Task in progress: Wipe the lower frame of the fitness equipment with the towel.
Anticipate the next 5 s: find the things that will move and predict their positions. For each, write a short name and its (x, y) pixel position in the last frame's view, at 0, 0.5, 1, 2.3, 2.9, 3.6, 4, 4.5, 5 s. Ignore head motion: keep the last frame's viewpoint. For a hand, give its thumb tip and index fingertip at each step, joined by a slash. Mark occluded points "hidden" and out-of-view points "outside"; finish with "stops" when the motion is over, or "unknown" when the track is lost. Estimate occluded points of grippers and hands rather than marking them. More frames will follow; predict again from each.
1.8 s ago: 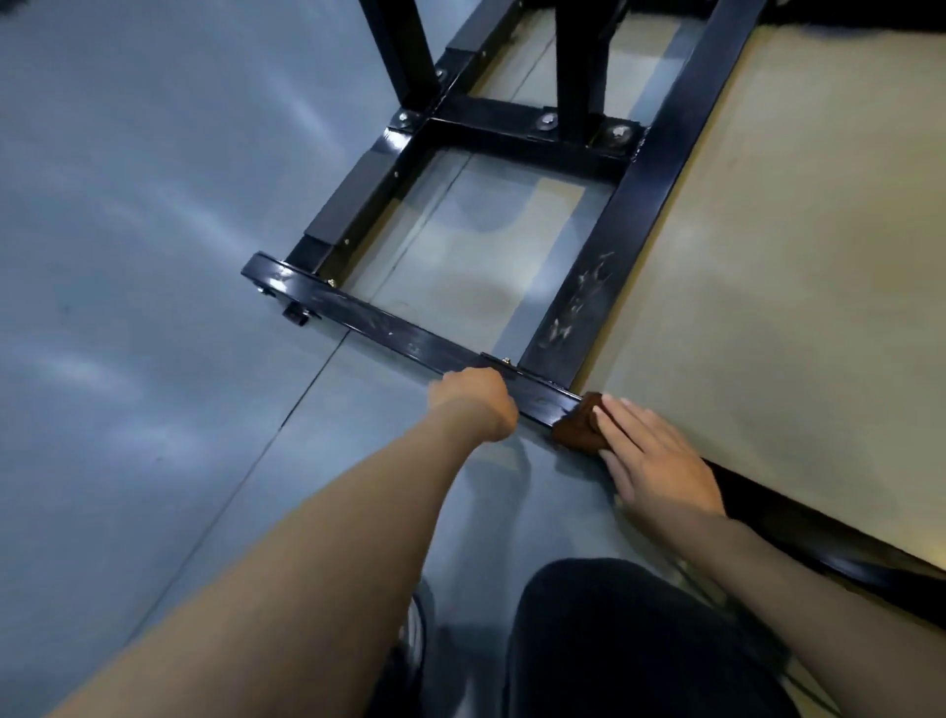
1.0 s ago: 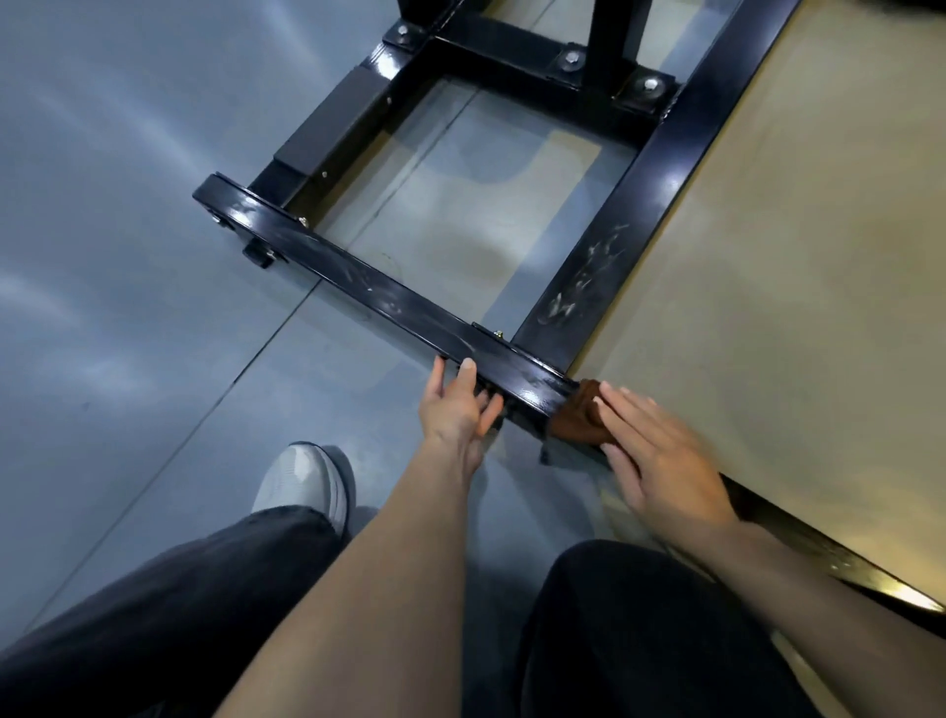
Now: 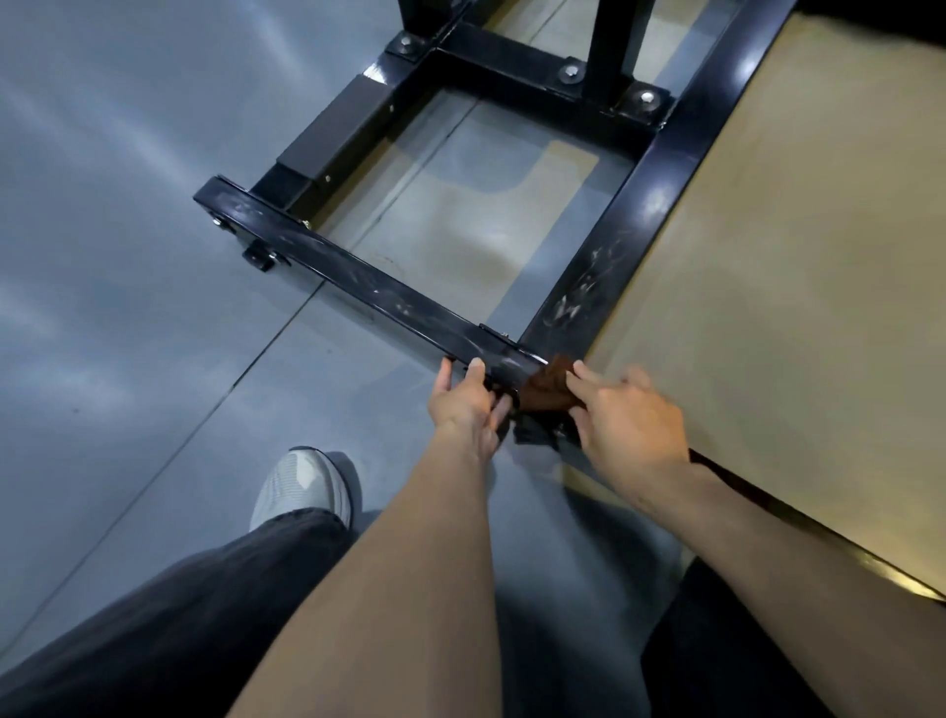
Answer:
brown towel: (553, 386) (494, 354) (460, 348) (443, 332) (422, 334) (432, 328) (362, 289) (384, 308) (426, 334)
left hand: (483, 362)/(452, 357) (493, 359)/(454, 354) (395, 341)/(405, 345) (393, 347)/(393, 325) (372, 319)/(390, 319) (346, 299)/(365, 306) (335, 301)/(369, 309) (320, 293)/(358, 303) (320, 285)/(358, 304)
right hand: (576, 401)/(566, 374) (527, 374)/(501, 336) (493, 379)/(475, 354) (466, 354)/(457, 334) (452, 355)/(436, 331) (460, 359)/(449, 315) (390, 312)/(369, 276) (410, 331)/(395, 294) (451, 364)/(444, 322)

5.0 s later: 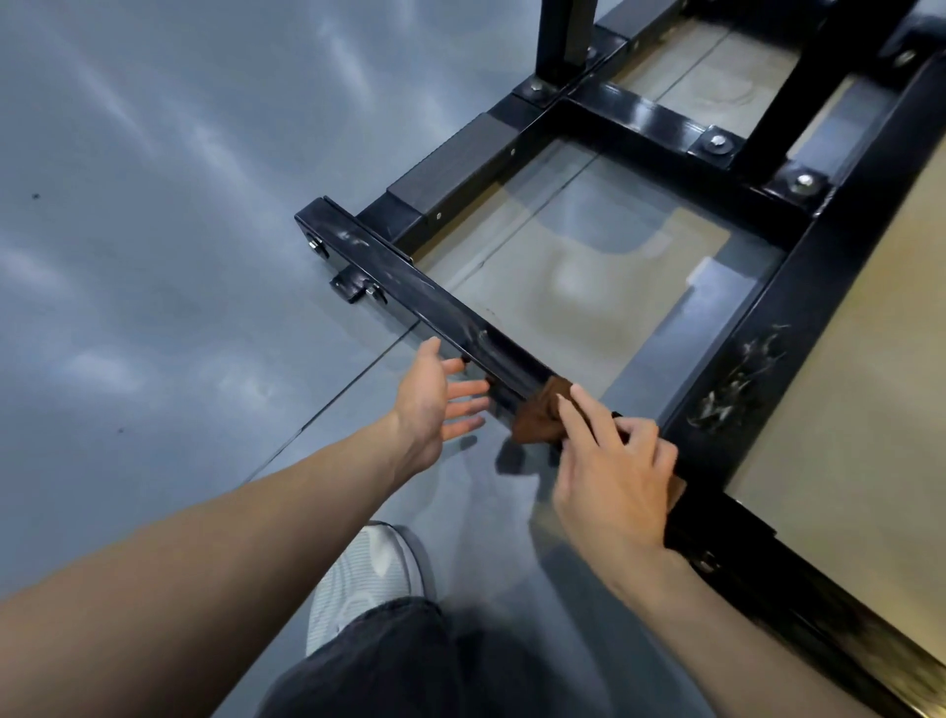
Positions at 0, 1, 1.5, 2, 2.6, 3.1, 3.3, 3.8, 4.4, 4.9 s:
brown towel: (547, 415) (488, 356) (500, 362) (554, 402) (527, 385) (524, 387) (528, 386) (591, 437) (553, 417) (605, 455)
left hand: (435, 340)/(466, 363) (442, 350)/(479, 367) (450, 357)/(483, 369) (449, 359)/(476, 373) (453, 366)/(480, 377) (408, 362)/(448, 386) (412, 346)/(451, 372) (462, 357)/(476, 373) (479, 371)/(512, 383) (503, 370)/(522, 379)
right hand: (574, 455)/(572, 404) (510, 385)/(513, 345) (520, 389)/(517, 350) (579, 435)/(565, 396) (532, 406)/(541, 361) (524, 422)/(550, 369) (527, 421)/(550, 369) (589, 480)/(613, 423) (557, 458)/(563, 390) (614, 499)/(615, 434)

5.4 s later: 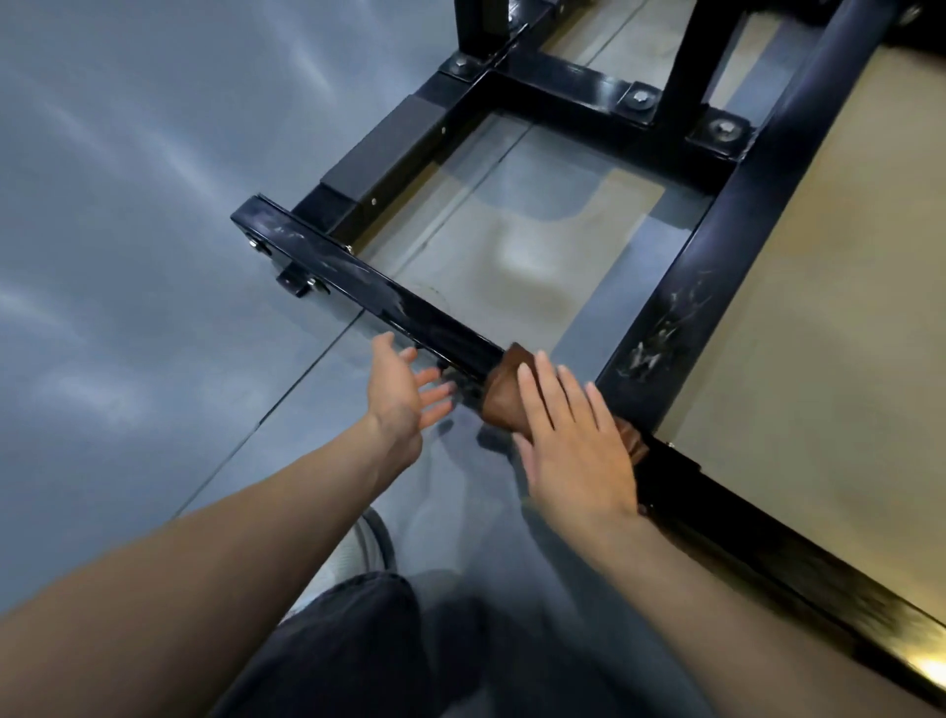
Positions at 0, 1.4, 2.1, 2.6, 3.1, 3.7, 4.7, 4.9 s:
brown towel: (514, 394) (393, 310) (538, 413) (654, 494) (588, 441) (582, 326) (594, 298) (614, 289)
left hand: (396, 337)/(423, 351) (340, 304)/(372, 304) (487, 495)/(479, 518) (522, 457)/(507, 471) (543, 359)/(549, 366) (434, 319)/(446, 330) (538, 230)/(541, 214) (543, 205)/(570, 222)
right hand: (518, 436)/(534, 367) (394, 345)/(405, 284) (543, 448)/(541, 375) (659, 536)/(653, 454) (590, 476)/(586, 399) (607, 346)/(583, 342) (603, 202)/(580, 193) (628, 184)/(612, 177)

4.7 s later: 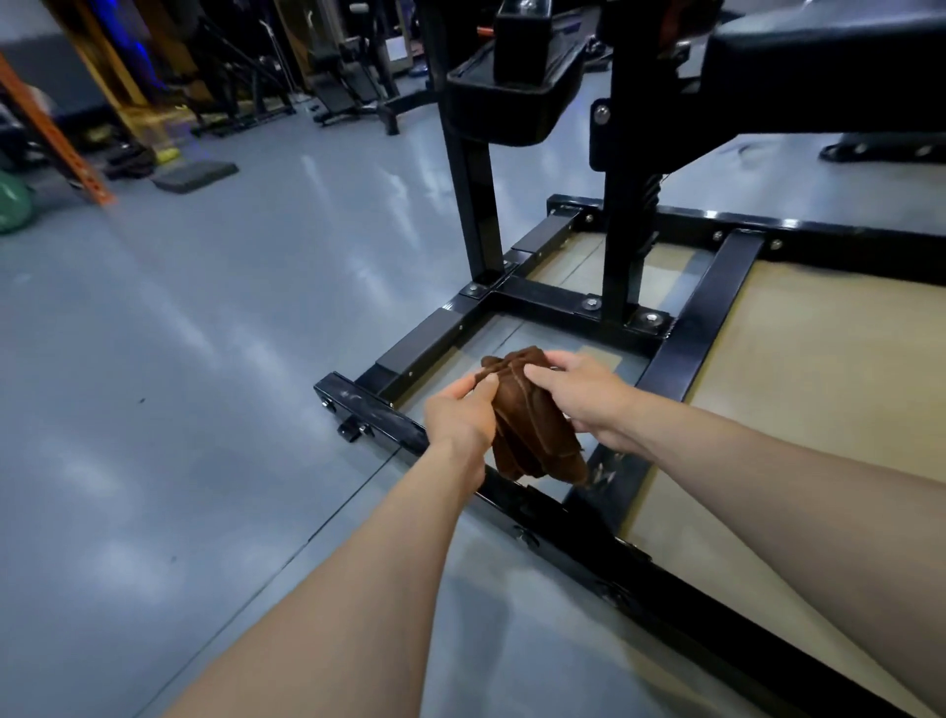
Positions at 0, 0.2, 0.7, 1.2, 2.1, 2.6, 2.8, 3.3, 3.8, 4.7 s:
brown towel: (531, 416) (538, 409) (535, 425) (535, 415) (512, 441) (530, 448) (538, 420) (516, 429) (503, 444) (526, 407)
left hand: (493, 378)/(496, 371) (489, 365)/(508, 373) (517, 357)/(526, 361) (464, 374)/(478, 374) (479, 311)/(498, 322) (427, 360)/(412, 373) (434, 381)/(457, 433) (480, 390)/(483, 384) (443, 384)/(427, 372) (477, 354)/(471, 369)
right hand: (526, 363)/(516, 359) (537, 354)/(534, 351) (525, 331)/(506, 378) (555, 363)/(539, 377) (561, 424)/(526, 409) (501, 380)/(491, 402) (522, 340)/(502, 364) (546, 348)/(528, 378) (528, 390)/(518, 376) (541, 325)/(534, 336)

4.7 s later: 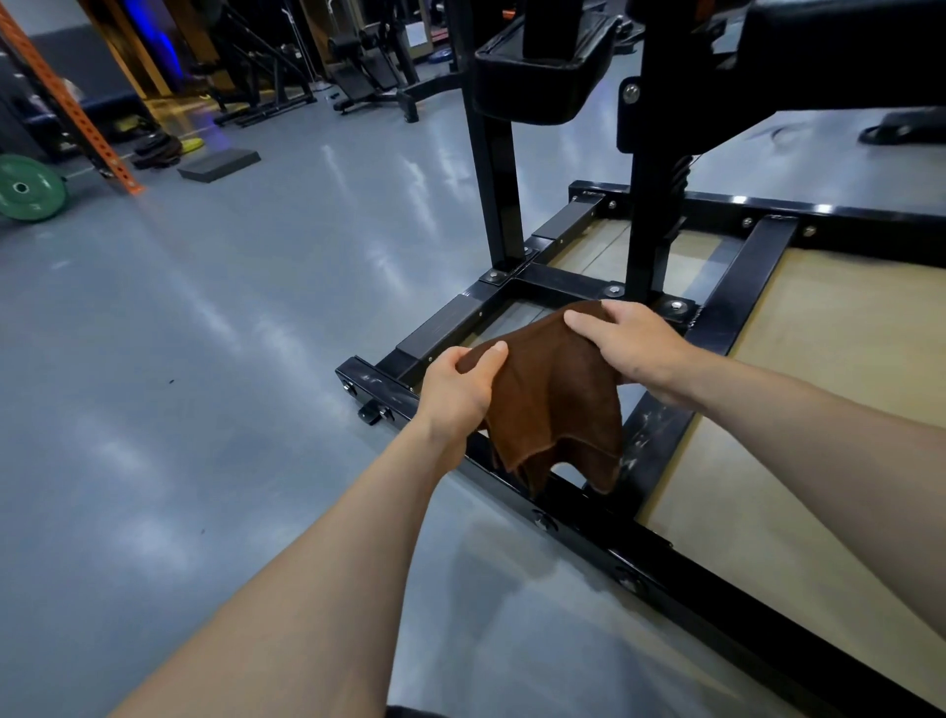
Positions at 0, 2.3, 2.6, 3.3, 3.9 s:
brown towel: (550, 391) (435, 424) (570, 510) (585, 515) (480, 445)
right hand: (566, 309)/(559, 319) (423, 448)/(431, 411) (565, 540)/(580, 501) (584, 544)/(593, 504) (476, 465)/(483, 430)

